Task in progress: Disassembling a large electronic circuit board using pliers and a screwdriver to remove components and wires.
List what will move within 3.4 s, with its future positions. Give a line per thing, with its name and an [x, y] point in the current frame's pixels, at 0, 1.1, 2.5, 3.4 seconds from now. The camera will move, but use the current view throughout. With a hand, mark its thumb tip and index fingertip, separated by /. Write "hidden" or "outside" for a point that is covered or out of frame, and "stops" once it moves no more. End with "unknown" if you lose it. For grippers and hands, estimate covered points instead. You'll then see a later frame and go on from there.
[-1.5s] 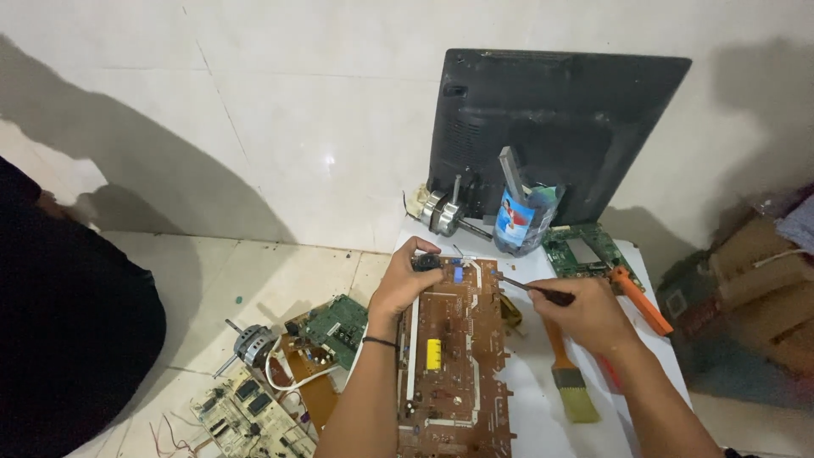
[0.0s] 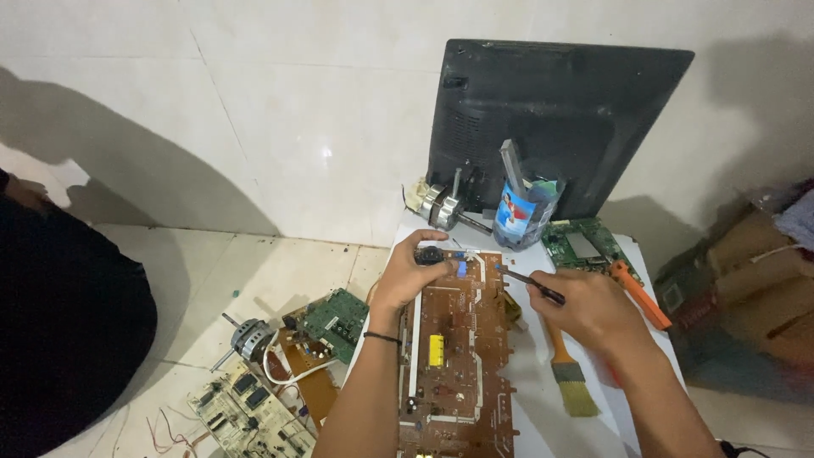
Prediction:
black-handled screwdriver: [537, 286] [558, 300] hidden [524, 283]
right hand: [537, 297]/[535, 284] [551, 309]/[551, 290] [527, 274]/[538, 279] [538, 290]/[539, 280]

